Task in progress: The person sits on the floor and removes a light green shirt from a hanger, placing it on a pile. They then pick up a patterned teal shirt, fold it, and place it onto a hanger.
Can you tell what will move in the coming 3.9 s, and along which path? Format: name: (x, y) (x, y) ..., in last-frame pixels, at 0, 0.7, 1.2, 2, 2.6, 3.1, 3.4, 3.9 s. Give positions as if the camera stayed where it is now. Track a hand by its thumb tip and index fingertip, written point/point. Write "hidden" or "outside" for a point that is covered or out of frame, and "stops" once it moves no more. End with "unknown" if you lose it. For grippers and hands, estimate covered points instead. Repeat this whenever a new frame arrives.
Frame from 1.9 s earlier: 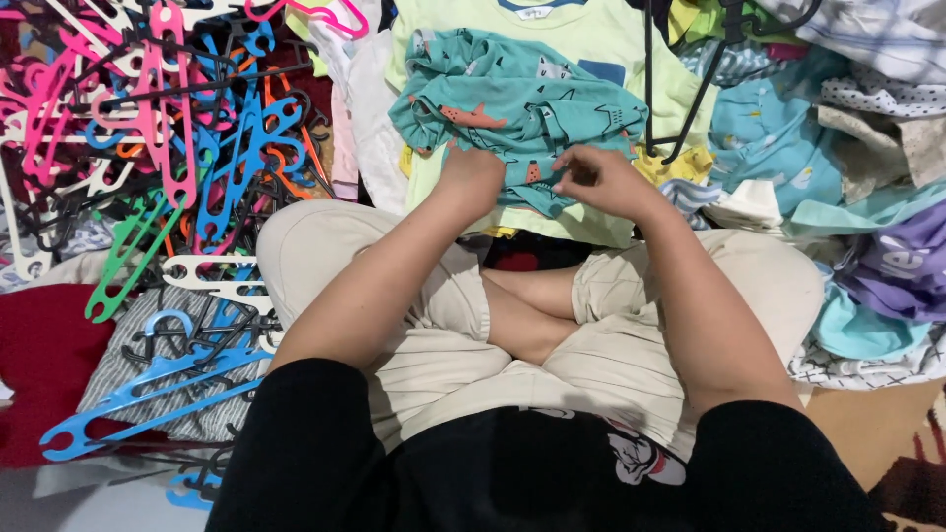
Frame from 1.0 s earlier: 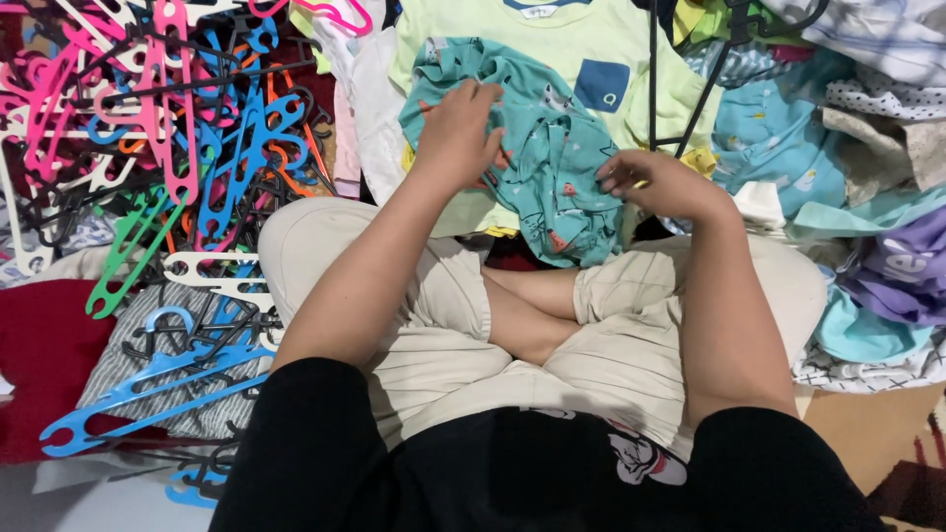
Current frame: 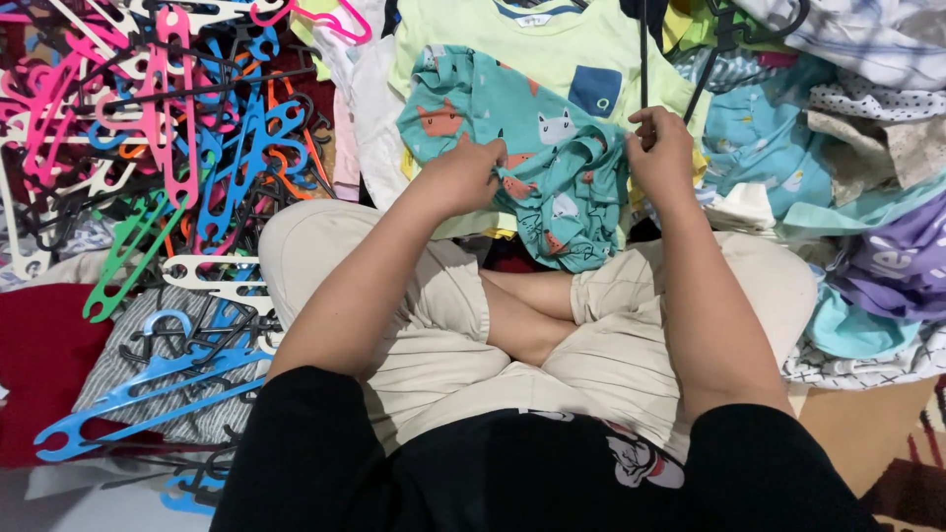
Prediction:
teal patterned shirt: (532, 151) (535, 156) (526, 156) (532, 166) (531, 166) (530, 165) (528, 171) (537, 179)
left hand: (494, 183)/(495, 170) (481, 92)/(477, 103) (462, 82)/(460, 83) (484, 153)/(479, 137) (487, 158)/(482, 142) (470, 195)/(483, 133) (468, 178)/(484, 128) (483, 160)/(479, 137)
right hand: (632, 137)/(633, 124) (594, 157)/(597, 133) (592, 153)/(595, 146) (578, 167)/(588, 157) (577, 164)/(588, 157) (573, 168)/(586, 159) (566, 225)/(585, 181) (599, 205)/(597, 194)

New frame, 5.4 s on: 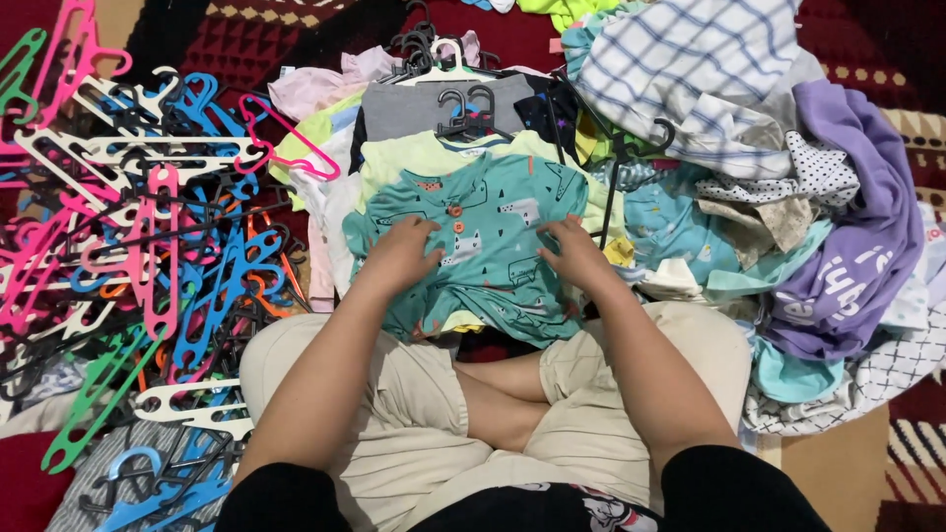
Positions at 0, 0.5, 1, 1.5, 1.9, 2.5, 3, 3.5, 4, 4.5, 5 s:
teal patterned shirt: (480, 248) (481, 252) (481, 254) (487, 259) (486, 270) (479, 270) (483, 273) (481, 278) (480, 286) stops
left hand: (439, 251)/(438, 230) (445, 267)/(445, 242) (446, 275)/(446, 258) (449, 273)/(446, 273) (450, 285)/(437, 278) (457, 279)/(444, 268) (464, 277)/(459, 269) (458, 288)/(455, 262) (482, 269)/(476, 245) (479, 287)/(499, 260) (471, 284)/(472, 263)
right hand: (540, 254)/(540, 233) (539, 273)/(548, 261) (546, 255)/(553, 239) (554, 230)/(564, 203) (557, 228)/(568, 195) (546, 230)/(553, 206) (544, 233)/(549, 209) (533, 240)/(528, 221) (508, 268)/(500, 249) (504, 282)/(496, 259) (520, 264)/(517, 264)

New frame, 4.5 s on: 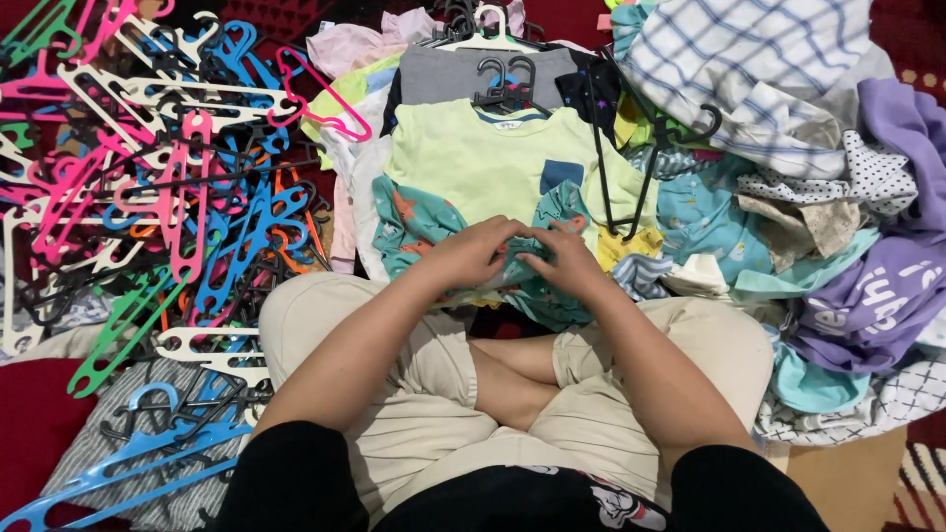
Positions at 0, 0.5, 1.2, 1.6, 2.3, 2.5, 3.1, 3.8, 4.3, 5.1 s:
teal patterned shirt: (510, 266) (509, 263) (516, 274) (521, 273) (519, 265) (515, 269) (507, 261) (502, 257) (507, 250) (503, 245)
left hand: (502, 260)/(525, 234) (493, 257)/(496, 237) (512, 262)/(514, 246) (505, 263)/(494, 249) (493, 243)/(497, 205) (488, 243)/(478, 228) (460, 209)/(470, 197) (440, 206)/(435, 195) (447, 206)/(436, 190) (428, 185)/(430, 181)
right hand: (527, 259)/(520, 235) (545, 242)/(542, 241) (532, 279)/(526, 249) (545, 255)/(540, 240) (556, 232)/(557, 223) (555, 232)/(556, 223) (570, 240)/(565, 223) (571, 238)/(581, 231) (604, 213)/(600, 202) (584, 226)/(590, 219)

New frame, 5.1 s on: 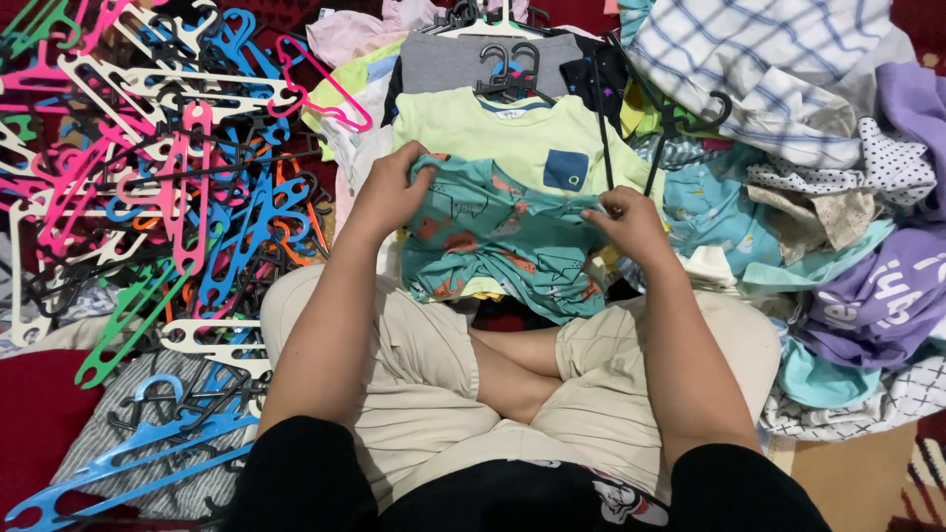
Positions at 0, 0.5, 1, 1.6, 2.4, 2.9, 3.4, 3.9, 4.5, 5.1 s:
teal patterned shirt: (506, 236) (509, 264) (513, 274) (530, 235) (518, 249) (513, 243) (515, 261) (517, 264) stops
left hand: (429, 175)/(431, 171) (452, 251)/(452, 243) (454, 263)/(447, 258) (420, 209)/(428, 210) (428, 206)/(427, 203) (423, 193)/(425, 196) (456, 206)/(456, 182) (481, 226)/(480, 214) (477, 222)/(477, 218) (487, 219)/(486, 215)
right hand: (589, 216)/(595, 209) (557, 266)/(555, 258) (562, 279)/(561, 276) (635, 224)/(641, 225) (601, 211)/(597, 207) (609, 207)/(603, 203) (581, 234)/(581, 234) (587, 230)/(587, 232) (590, 237)/(590, 238) (607, 218)/(602, 206)

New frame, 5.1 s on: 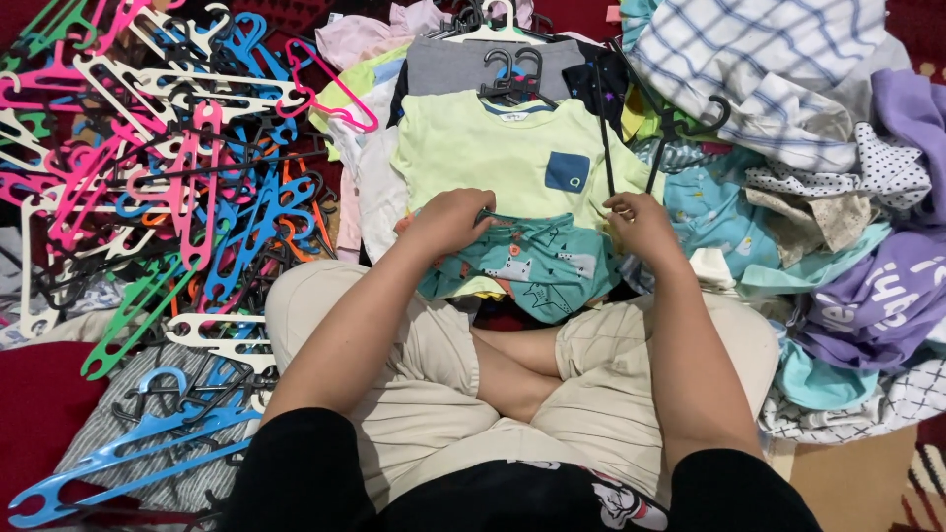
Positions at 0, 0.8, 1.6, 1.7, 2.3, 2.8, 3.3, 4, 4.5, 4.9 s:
black plastic hanger: (637, 139) (636, 139) (565, 150) (558, 150) (574, 176) (566, 196) (559, 194) stops
left hand: (490, 218)/(489, 213) (488, 221)/(487, 215) (486, 217)/(483, 211) (484, 214)/(479, 208) (452, 193)/(446, 188) stops
right hand: (608, 218)/(603, 207) (627, 209)/(659, 188) (631, 193)/(622, 182) (625, 192)/(619, 182) (635, 185)/(645, 191) (621, 196)/(633, 198) (617, 196)/(626, 199) (604, 199)/(613, 201) stops

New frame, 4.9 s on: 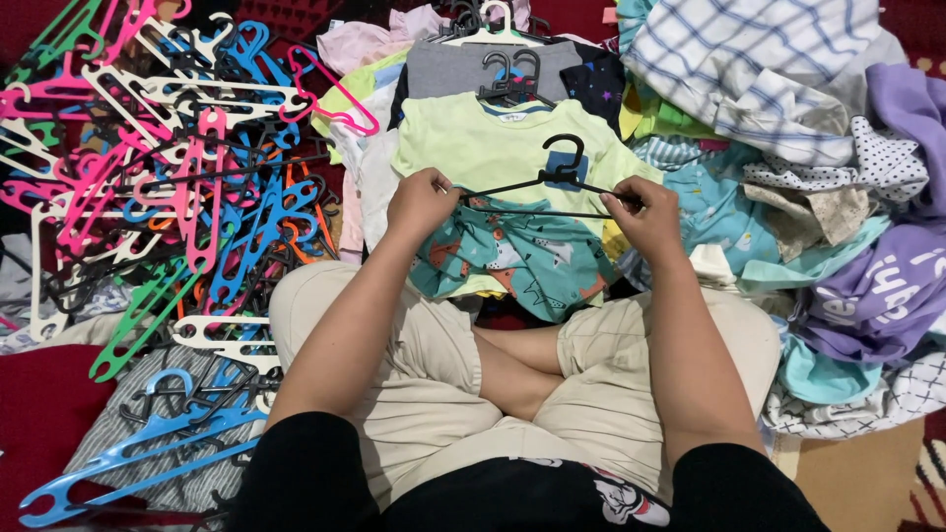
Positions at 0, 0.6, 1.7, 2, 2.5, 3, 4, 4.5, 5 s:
teal patterned shirt: (514, 259) (517, 256) (520, 255) (521, 255) (518, 265) (517, 267) (521, 239) (522, 248) (522, 248)
black plastic hanger: (553, 194) (544, 196) (531, 201) (525, 208) (538, 237) (536, 244) (497, 177) (521, 196) (521, 198)
left hand: (452, 196)/(449, 195) (464, 192)/(457, 197) (483, 204)/(490, 194) (492, 204)/(499, 197) (509, 221)/(515, 217) (508, 223)/(512, 220) (457, 184)/(464, 174) (484, 199)/(490, 193) (482, 201)/(490, 193)
right hand: (606, 196)/(613, 199) (594, 200)/(603, 203) (577, 208)/(585, 209) (571, 215)/(573, 214) (558, 228)/(546, 205) (539, 252)/(526, 222) (608, 203)/(607, 198) (592, 203)/(585, 197) (605, 207)/(599, 201)

